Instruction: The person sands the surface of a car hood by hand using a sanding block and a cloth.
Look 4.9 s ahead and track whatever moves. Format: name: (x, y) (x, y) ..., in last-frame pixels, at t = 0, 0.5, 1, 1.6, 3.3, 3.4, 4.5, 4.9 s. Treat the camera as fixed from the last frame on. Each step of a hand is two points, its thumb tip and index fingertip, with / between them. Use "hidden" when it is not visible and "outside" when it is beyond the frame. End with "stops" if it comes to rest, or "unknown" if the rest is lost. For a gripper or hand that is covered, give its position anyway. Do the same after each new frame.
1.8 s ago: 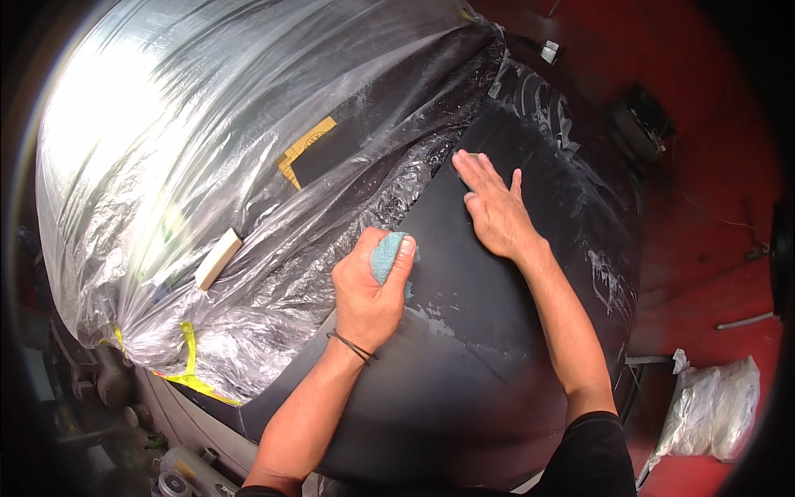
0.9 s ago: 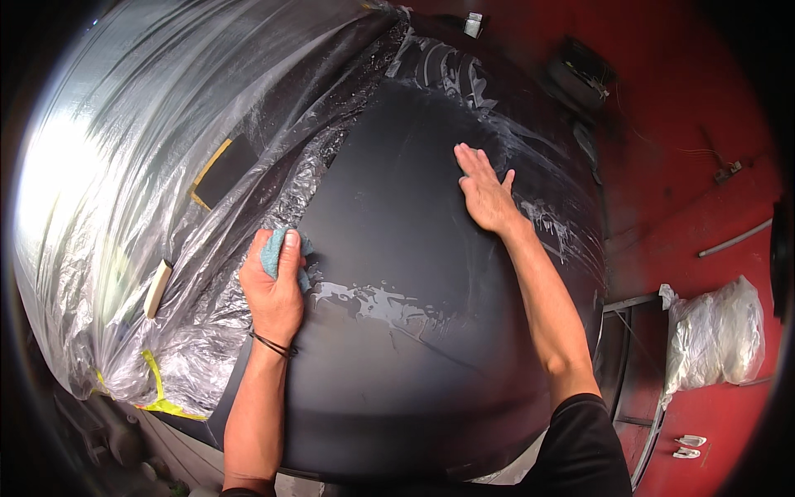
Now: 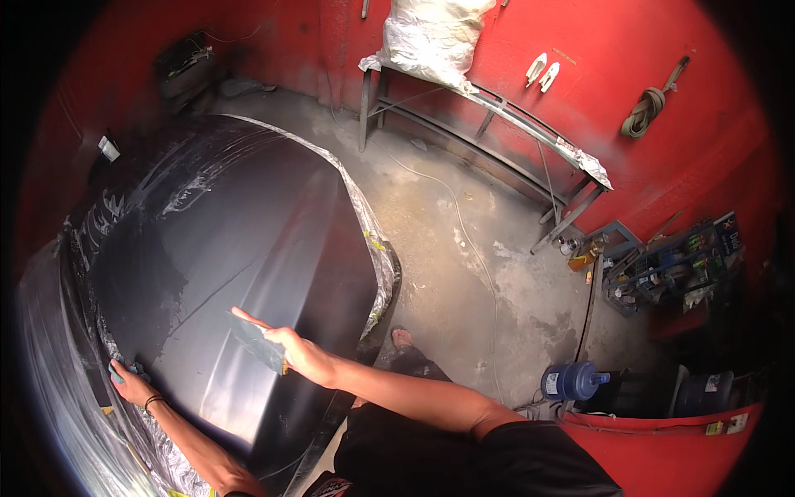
blue cloth: (127, 373) (487, 267) (455, 178) (270, 300) (274, 337) (275, 339) (272, 347) (265, 354)
gray sandpaper sanding block with yellow edge: (258, 343) hidden hidden (264, 275) (262, 331) (263, 331) (261, 339) (253, 344)
left hand: (112, 356)/(124, 361) (485, 249)/(471, 233) (415, 225)/(402, 222) (257, 278)/(244, 292) (260, 338)/(262, 343) (261, 338)/(264, 344) (259, 344)/(260, 352) (251, 352)/(252, 355)
right hand: (266, 332)/(240, 312) (501, 255)/(475, 250) (459, 163)/(447, 172) (241, 204)/(218, 211) (109, 256)/(100, 261) (110, 265)/(101, 271) (164, 321)/(152, 338) (134, 240)/(119, 245)

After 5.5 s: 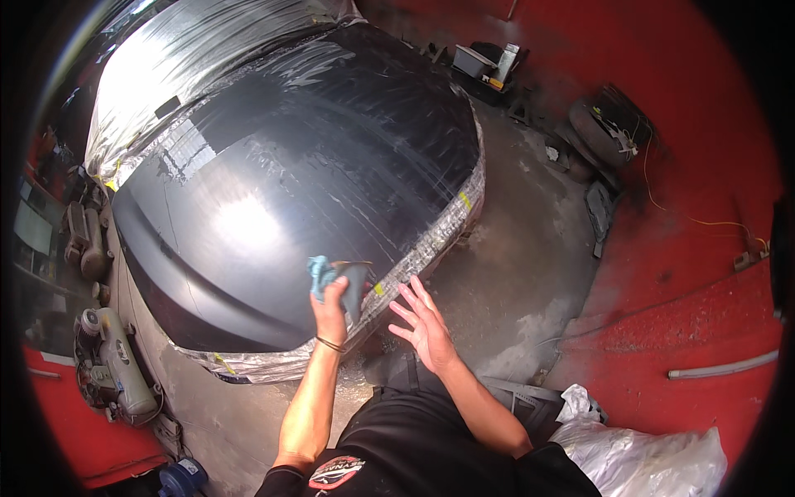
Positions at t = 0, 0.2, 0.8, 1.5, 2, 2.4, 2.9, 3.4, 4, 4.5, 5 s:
blue cloth: (322, 273) (469, 342) (545, 378) hidden hidden (629, 211) hidden hidden (551, 101) hidden hidden
gray sandpaper sanding block with yellow edge: (354, 286) (469, 325) hidden hidden hidden hidden hidden hidden hidden hidden hidden
left hand: (339, 279)/(342, 264) (469, 368)/(455, 314) (474, 365)/(475, 365) (676, 206)/(674, 214) (693, 190)/(686, 194) (548, 260)/(542, 265) (545, 264)/(542, 273) (541, 155)/(535, 160) (564, 184)/(563, 191) (546, 168)/(545, 172) (542, 169)/(540, 175)
right hand: (424, 300)/(411, 280) (484, 323)/(463, 310) (552, 365)/(547, 362) (600, 317)/(594, 311) (620, 270)/(614, 267) (627, 203)/(622, 199) (598, 155)/(596, 155) (570, 121)/(569, 122) (544, 97)/(546, 98) (538, 98)/(541, 99) (527, 94)/(530, 94)

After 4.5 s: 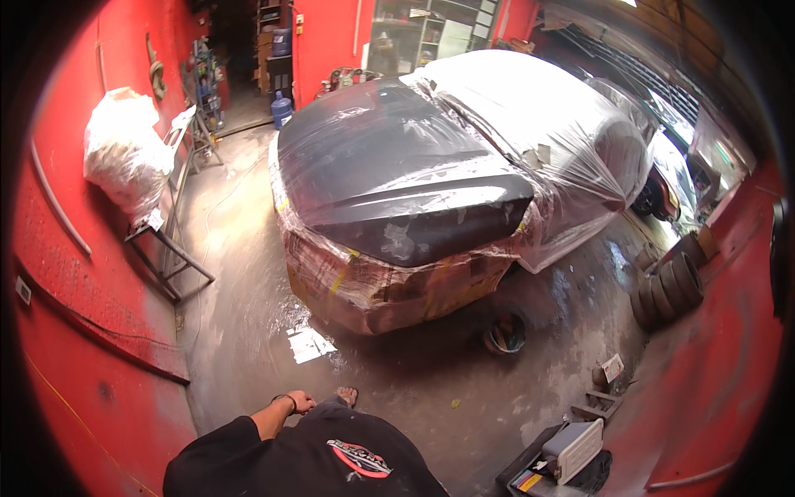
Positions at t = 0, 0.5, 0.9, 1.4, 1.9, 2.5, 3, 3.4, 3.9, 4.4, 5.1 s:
blue cloth: hidden hidden hidden hidden (510, 426) (532, 387) (530, 336) (479, 267) (470, 259) (424, 205) (415, 196)
gray sandpaper sanding block with yellow edge: hidden hidden hidden hidden hidden hidden hidden (492, 251) (490, 241) (427, 192) (403, 189)
left hand: (314, 405)/(314, 407) (320, 407)/(319, 409) (322, 391)/(323, 391) (401, 373)/(399, 372) (471, 359)/(475, 353) (505, 353)/(508, 354) (476, 284)/(477, 296) (483, 251)/(498, 266) (478, 241)/(486, 257) (420, 187)/(424, 195) (396, 186)/(396, 190)
right hand: (447, 470)/(444, 476) (454, 443)/(451, 449) (452, 425)/(448, 431) (468, 423)/(463, 428) (517, 408)/(514, 412) (539, 375)/(533, 373) (531, 319)/(524, 325) (494, 253)/(492, 246) (502, 233)/(497, 237) (460, 174)/(461, 163) (460, 152)/(461, 147)

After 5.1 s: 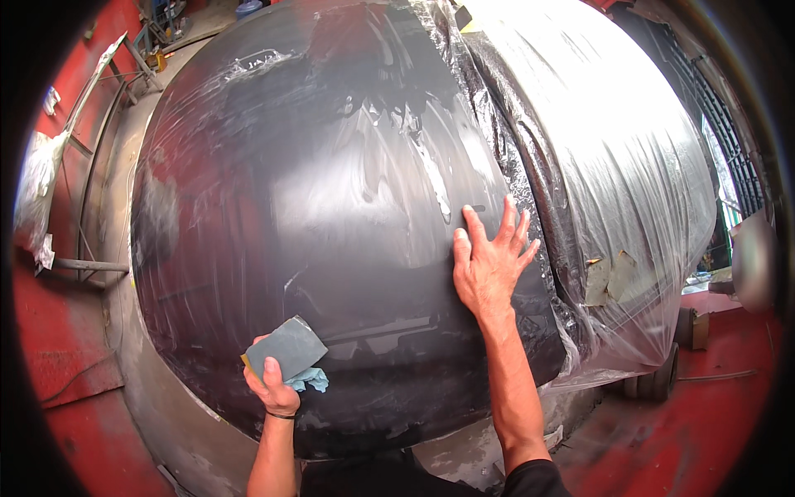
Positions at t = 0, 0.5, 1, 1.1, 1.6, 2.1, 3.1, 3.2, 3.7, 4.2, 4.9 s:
blue cloth: (308, 379) (307, 379) (306, 374) (305, 374) (309, 373) (309, 375) (349, 416) (357, 417) (392, 336) (521, 139) (212, 304)
gray sandpaper sanding block with yellow edge: (288, 348) (287, 348) (288, 342) (287, 340) (290, 340) (290, 340) (355, 380) (368, 382) (499, 209) (475, 232) (448, 257)
left hand: (267, 358)/(276, 339) (268, 358)/(275, 337) (266, 351)/(271, 334) (265, 350)/(271, 336) (269, 348)/(276, 335) (267, 351)/(275, 336) (322, 369)/(351, 362) (348, 374)/(370, 368) (392, 304)/(374, 307) (539, 146)/(510, 137) (228, 300)/(192, 284)
right hand: (462, 235)/(471, 212) (446, 236)/(456, 212) (449, 239)/(455, 214) (421, 246)/(420, 222) (518, 230)/(523, 208) (459, 232)/(466, 203) (366, 409)/(345, 365) (390, 395)/(363, 358) (490, 245)/(500, 208) (452, 240)/(459, 214) (444, 249)/(453, 215)

